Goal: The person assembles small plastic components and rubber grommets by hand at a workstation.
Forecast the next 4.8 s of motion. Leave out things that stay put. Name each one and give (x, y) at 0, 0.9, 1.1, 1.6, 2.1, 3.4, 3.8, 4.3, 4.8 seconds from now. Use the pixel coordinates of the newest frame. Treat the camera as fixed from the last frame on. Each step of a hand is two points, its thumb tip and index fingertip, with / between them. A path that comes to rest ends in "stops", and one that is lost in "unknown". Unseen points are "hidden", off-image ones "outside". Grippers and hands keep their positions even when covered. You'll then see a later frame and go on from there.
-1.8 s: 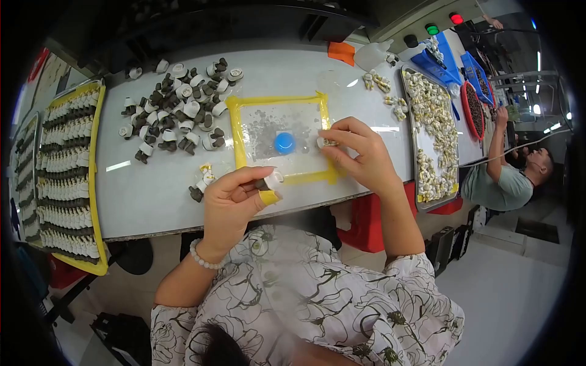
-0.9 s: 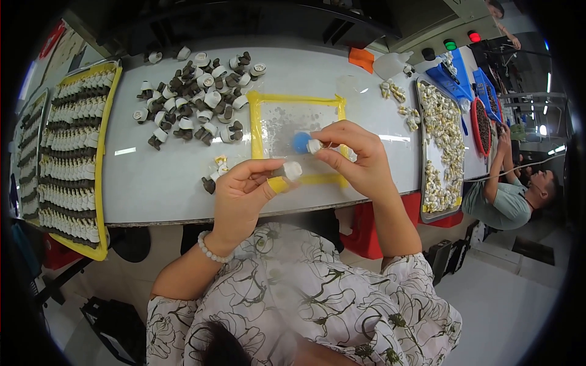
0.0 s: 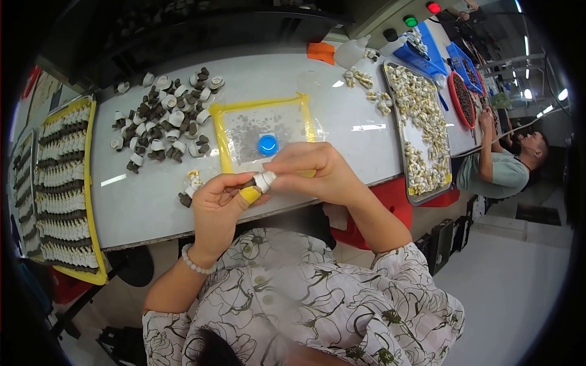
white figurine lower body with dark legs: (257, 184) (192, 196) (180, 198) stops
white and gold figurine upper body: (269, 177) (175, 173) (182, 181) stops
white figurine lower body with dark legs: hidden hidden hidden (173, 148) (200, 184) (257, 189) (256, 196) (162, 186) (169, 195)
white and gold figurine upper body: hidden (323, 132) (314, 147) (315, 143) (271, 144) (265, 181) (268, 190) (164, 175) (168, 183)
white and gold figurine upper body: hidden hidden hidden hidden hidden hidden hidden (351, 78) (326, 124)
left hand: (251, 192)/(254, 175) (199, 204)/(182, 181) (200, 207)/(183, 186) (175, 158)/(169, 140) (206, 200)/(192, 176) (250, 199)/(250, 182) (241, 205)/(242, 187) (161, 201)/(155, 185) (178, 188)/(171, 165)
right hand: (282, 183)/(271, 167) (322, 140)/(322, 125) (311, 154)/(316, 141) (319, 151)/(319, 136) (278, 150)/(273, 135) (274, 189)/(264, 172) (283, 180)/(273, 163) (350, 81)/(356, 72) (331, 129)/(329, 113)

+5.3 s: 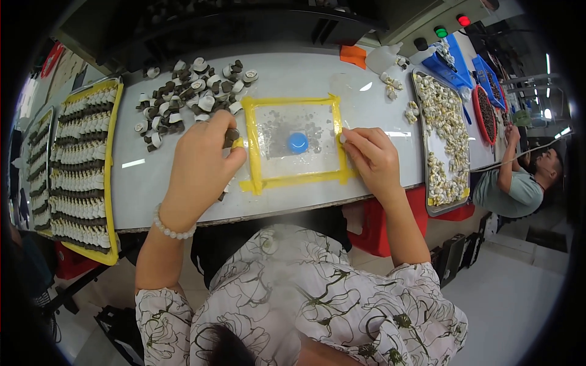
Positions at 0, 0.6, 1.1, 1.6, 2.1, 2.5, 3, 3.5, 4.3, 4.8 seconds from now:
white figurine lower body with dark legs: (231, 137) (249, 169) (268, 169) (285, 170) (262, 165) (171, 177) (187, 183) stops
white and gold figurine upper body: (343, 138) (303, 141) (306, 144) (299, 166) (276, 160) (177, 167) (191, 169) stops
white figurine lower body with dark legs: hidden hidden hidden hidden hidden (156, 140) (156, 140) (156, 140) (157, 149) (251, 170)
white and gold figurine upper body: hidden hidden hidden hidden hidden (393, 90) (351, 132) (336, 150) (304, 141) (305, 142)
left hand: (229, 150)/(226, 133) (240, 178)/(241, 155) (258, 179)/(259, 159) (271, 179)/(273, 161) (243, 179)/(243, 159) (167, 190)/(161, 175) (187, 200)/(185, 178) (172, 188)/(164, 165) (161, 163)/(156, 139) (238, 180)/(238, 158)
right hand: (349, 145)/(348, 134) (313, 148)/(307, 137) (312, 152)/(306, 134) (304, 178)/(297, 154) (320, 155)/(314, 141) (391, 95)/(392, 82) (351, 137)/(351, 125) (339, 158)/(337, 144) (312, 146)/(306, 134) (311, 148)/(305, 137)

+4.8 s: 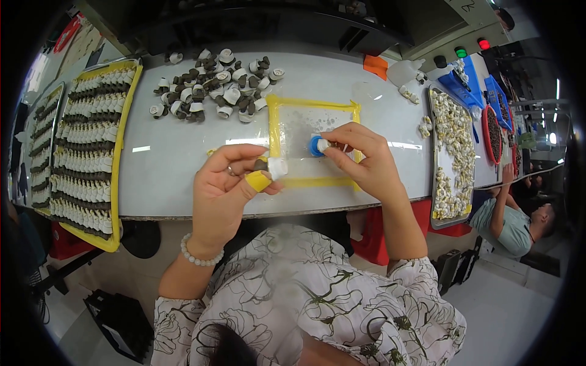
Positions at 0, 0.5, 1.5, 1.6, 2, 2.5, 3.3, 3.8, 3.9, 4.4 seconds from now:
white and gold figurine with dark legs: (249, 179) (249, 179) (249, 179) (249, 179) (249, 179) (249, 179) (259, 182) (247, 181) (241, 178) (171, 160)
white figurine lower body with dark legs: (235, 180) (235, 180) (235, 180) (235, 180) (235, 180) (235, 180) (246, 181) (235, 180) (230, 177) (160, 164)
white and gold figurine upper body: (240, 166) (240, 166) (240, 166) (240, 166) (240, 166) (240, 166) (251, 168) (240, 166) (234, 163) (164, 146)
white and gold figurine upper body: (223, 163) (223, 163) (223, 163) (223, 163) (223, 163) (223, 163) (235, 166) (224, 164) (218, 161) (143, 148)
white figurine lower body with dark legs: (273, 167) (300, 171) (175, 164) (185, 165) (200, 166) (200, 162) hidden hidden hidden hidden
white and gold figurine upper body: (325, 145) (317, 167) (181, 152) (191, 153) (203, 152) (203, 148) hidden hidden hidden hidden
white and gold figurine upper body: (425, 128) (425, 128) (422, 130) (411, 126) (382, 134) stops
left hand: (259, 176)/(260, 155) (284, 178)/(287, 157) (172, 175)/(167, 160) (181, 179)/(177, 162) (200, 189)/(195, 166) (200, 183)/(197, 161) (260, 193)/(228, 160) (255, 189)/(225, 156) (250, 188)/(222, 155) (181, 171)/(148, 144)
right hand: (330, 153)/(325, 140) (322, 175)/(316, 155) (421, 131)/(423, 123) (411, 129)/(413, 121) (381, 138)/(383, 126) stops

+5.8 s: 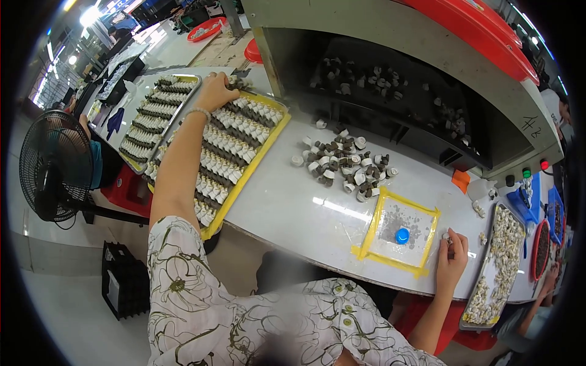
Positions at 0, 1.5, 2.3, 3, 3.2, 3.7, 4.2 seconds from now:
left hand: (236, 92)/(223, 83) (226, 83)/(222, 82) (239, 72)/(240, 65) (236, 80)/(238, 71) (230, 84)/(237, 79) (239, 88)/(251, 85) (250, 138)/(258, 126)

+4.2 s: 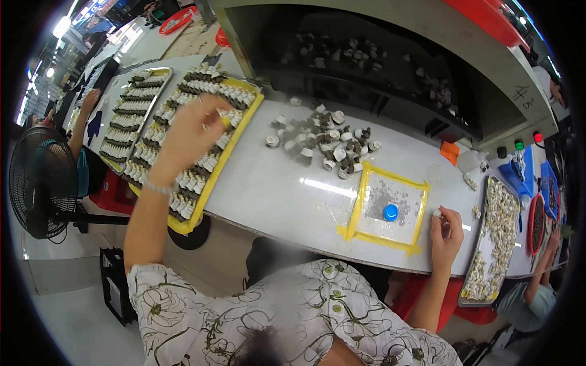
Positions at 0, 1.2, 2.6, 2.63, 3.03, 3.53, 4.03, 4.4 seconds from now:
white and gold figurine upper body: (438, 213) (395, 212) (394, 221) (394, 221) (392, 226) (396, 213) (390, 209) (394, 208)
white figurine lower body with dark legs: (272, 141) (295, 196) (347, 223) (347, 222) (348, 217) (354, 225) (359, 226) (360, 228)
left hand: (219, 124)/(226, 110) (290, 208)/(290, 186) (341, 232)/(352, 212) (340, 232)/(352, 212) (338, 216)/(355, 209) (344, 220)/(358, 214) (351, 231)/(364, 218) (344, 226)/(358, 216)
right hand: (435, 220)/(440, 208) (401, 217)/(399, 210) (395, 230)/(395, 213) (394, 230)/(394, 213) (390, 235)/(392, 216) (399, 222)/(398, 209) (396, 214)/(395, 205) (398, 214)/(397, 206)

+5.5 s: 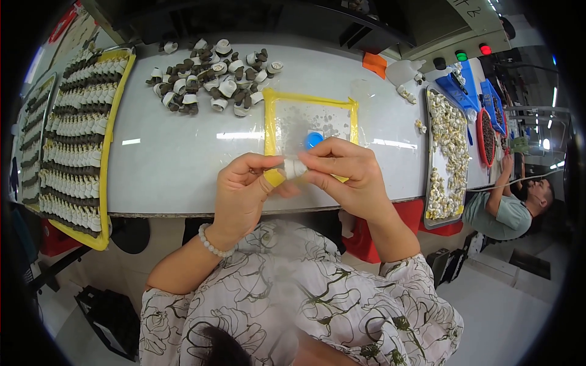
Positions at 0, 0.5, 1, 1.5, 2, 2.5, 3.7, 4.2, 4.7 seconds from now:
white and gold figurine upper body: (300, 167) (274, 166) (143, 88) (88, 57) hidden hidden hidden hidden hidden
white figurine lower body with dark legs: (287, 169) (255, 172) hidden hidden hidden hidden hidden hidden hidden
white and gold figurine upper body: (420, 126) (420, 126) (403, 121) (392, 130) (370, 139) (364, 140) (320, 141) (320, 146) (305, 164)
white figurine lower body with dark legs: hidden hidden (157, 77) (157, 77) (157, 77) (160, 86) (190, 148) (282, 159) (289, 168)
left hand: (275, 174)/(279, 159) (247, 180)/(242, 162) (79, 91)/(75, 85) (97, 62)/(95, 59) (136, 110)/(138, 86) (170, 122)/(171, 102) (194, 160)/(193, 139) (270, 169)/(274, 150) (275, 173)/(279, 158)
right hand: (308, 177)/(300, 157) (375, 127)/(376, 111) (408, 127)/(406, 115) (392, 139)/(392, 125) (372, 152)/(371, 134) (365, 149)/(366, 133) (320, 151)/(320, 134) (319, 156)/(319, 136) (306, 174)/(303, 153)

